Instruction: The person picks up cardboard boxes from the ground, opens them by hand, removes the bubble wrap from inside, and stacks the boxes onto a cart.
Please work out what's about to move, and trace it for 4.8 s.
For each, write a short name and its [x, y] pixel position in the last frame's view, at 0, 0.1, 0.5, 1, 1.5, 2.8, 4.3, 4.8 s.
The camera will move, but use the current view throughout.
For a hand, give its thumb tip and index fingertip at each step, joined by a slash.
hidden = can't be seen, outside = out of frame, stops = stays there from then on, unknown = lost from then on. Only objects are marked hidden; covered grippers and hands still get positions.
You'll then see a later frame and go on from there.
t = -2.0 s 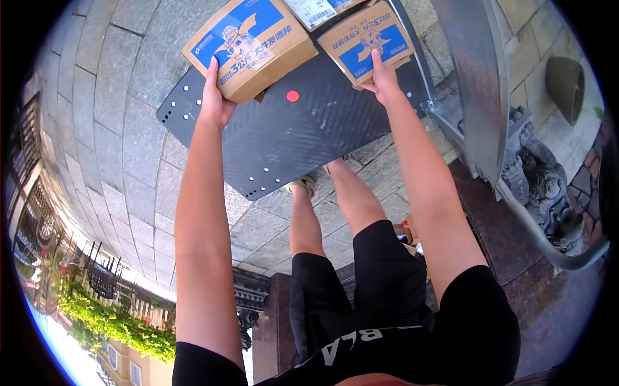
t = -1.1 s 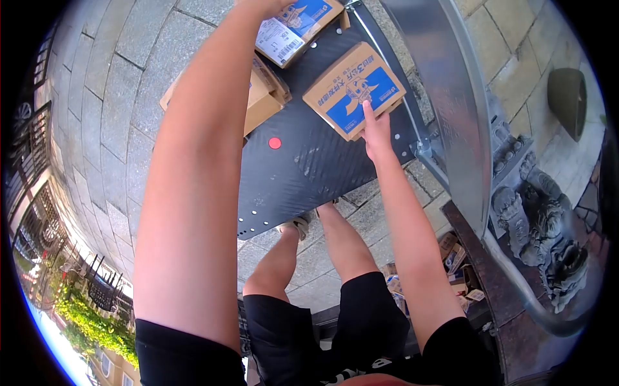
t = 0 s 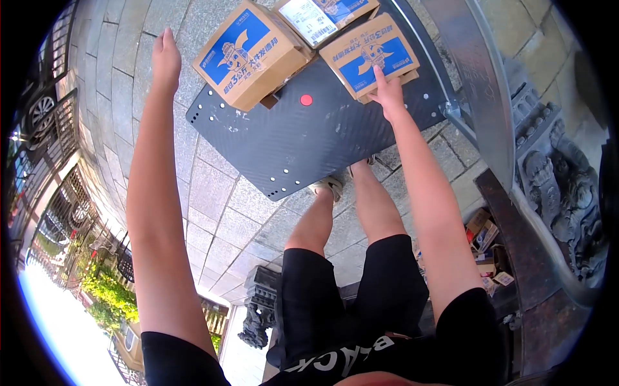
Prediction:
cardboard box with blue print: [369, 57] [369, 57] [370, 71] stops
cardboard box with blue print and red lining: hidden hidden [451, 241] [451, 241] [451, 241] [377, 262] [367, 289] [410, 275]
left hand: [170, 29]/[171, 31] [160, 82]/[165, 80] [241, 224]/[242, 218] [235, 238]/[235, 230] [322, 275]/[318, 267] [382, 294]/[385, 274] [377, 340]/[383, 308] [451, 317]/[455, 290]
right hand: [375, 67]/[378, 70] [376, 69]/[381, 73] [399, 168]/[414, 163] [389, 279]/[393, 278] [417, 275]/[418, 276] [421, 297]/[425, 277] [395, 321]/[391, 324] [458, 327]/[466, 299]

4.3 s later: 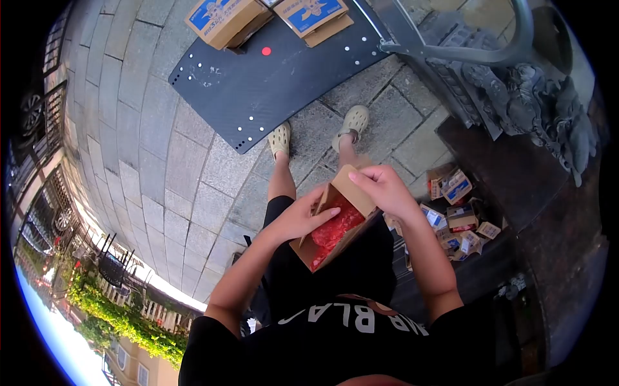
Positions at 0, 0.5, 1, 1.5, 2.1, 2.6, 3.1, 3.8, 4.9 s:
cardboard box with blue print and red lining: [336, 220] [387, 202] [377, 199] [372, 198] [362, 201] [359, 201] [352, 203] [333, 75] [338, 51]
left hand: [341, 216]/[340, 180] [424, 190]/[416, 158] [386, 218]/[388, 180] [367, 205]/[372, 175] [364, 203]/[379, 182] [313, 169]/[317, 157] [311, 182]/[321, 193] [313, 94]/[275, 55] [339, 77]/[342, 50]
right hand: [352, 175]/[350, 189] [434, 192]/[432, 162] [405, 180]/[400, 159] [409, 164]/[400, 158] [392, 176]/[392, 164] [379, 196]/[388, 176] [376, 194]/[379, 182] [368, 77]/[373, 56] [388, 91]/[391, 80]

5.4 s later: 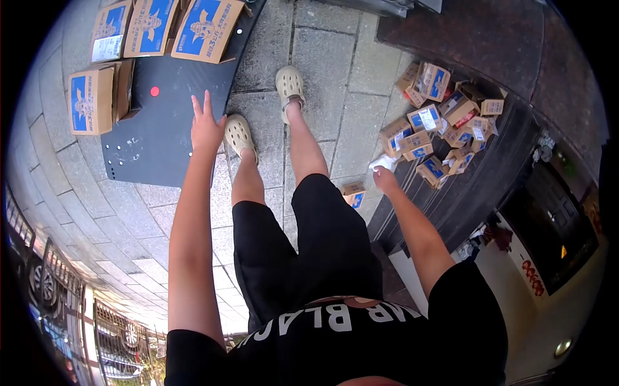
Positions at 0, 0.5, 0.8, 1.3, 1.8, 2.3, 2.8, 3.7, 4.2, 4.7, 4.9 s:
cardboard box with blue print and red lining: [354, 196] [354, 196] [354, 196] [354, 196] [354, 196] [360, 202] [403, 261] [431, 354] [432, 350] [448, 330] [426, 337]
left hand: [225, 117]/[206, 90] [216, 232]/[213, 214] [284, 198]/[278, 188] [347, 262]/[343, 256] [328, 241]/[323, 237] [329, 248]/[325, 247] [368, 264]/[364, 259] [418, 382]/[452, 377] outside [440, 383]/outside outside
right hand: [374, 174]/[375, 169] [374, 248]/[377, 244] [341, 236]/[338, 235] [345, 233]/[340, 231] [338, 210]/[332, 206] [358, 209]/[356, 206] [399, 274]/[401, 272] [434, 372]/[436, 377] [456, 361]/[478, 335] [500, 322]/[497, 298] [488, 329]/[485, 301]

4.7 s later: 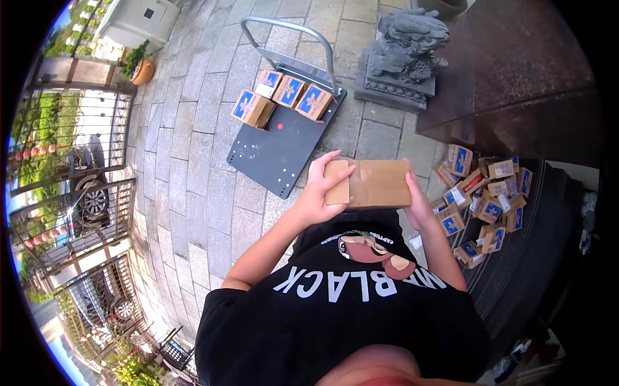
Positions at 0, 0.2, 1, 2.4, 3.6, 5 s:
cardboard box with blue print and red lining: [368, 183] [350, 180] [286, 178] [280, 135] hidden [279, 117]
left hand: [349, 200]/[355, 168] [337, 206]/[334, 175] [287, 197]/[287, 181] [281, 152]/[275, 148] unknown
right hand: [410, 173]/[403, 161] [385, 159]/[380, 148] [307, 144]/[305, 159] [291, 128]/[289, 121] unknown

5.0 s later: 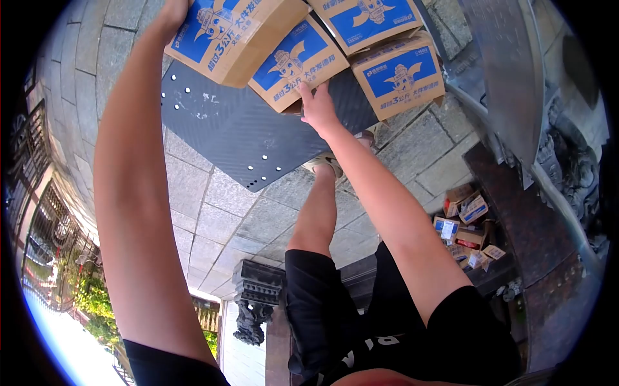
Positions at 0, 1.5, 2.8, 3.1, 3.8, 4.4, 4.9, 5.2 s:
cardboard box with blue print: [235, 34] [227, 19] stops
left hand: outside [255, 267]/[267, 252] [426, 332]/[426, 322] [432, 327]/[425, 319] [469, 297]/[462, 291] [470, 310]/[464, 305] [467, 339]/[463, 336] [487, 324]/[483, 320]
right hand: [303, 83]/[316, 79] [433, 283]/[436, 270] [337, 315]/[329, 312] [365, 324]/[361, 319] [417, 320]/[413, 316] [472, 292]/[473, 289] [488, 261]/[487, 256] [483, 273]/[482, 270]

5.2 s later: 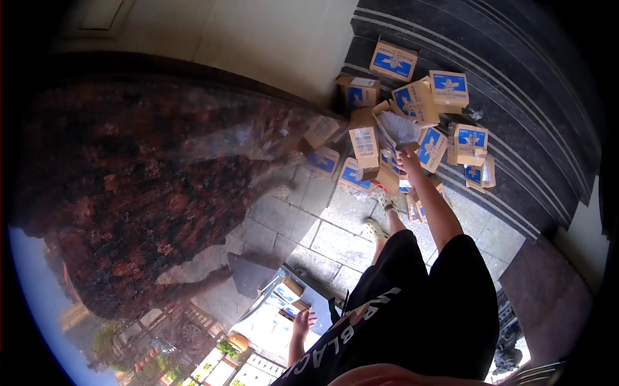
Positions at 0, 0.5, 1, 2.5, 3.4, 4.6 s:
open cardboard box with loose tape: [398, 132] [395, 197] [342, 273] [310, 359] [284, 378] [276, 384]
clear bubble wrap bundle: [399, 128] [393, 205] [340, 313] [300, 380] outside [234, 385]
left hand: [307, 311]/[310, 310] [341, 287]/[340, 270] [348, 309]/[344, 299] outside/[297, 377] outside outside
right hand: [398, 152]/[398, 149] [432, 226]/[431, 220] [353, 310]/[356, 312] outside outside outside

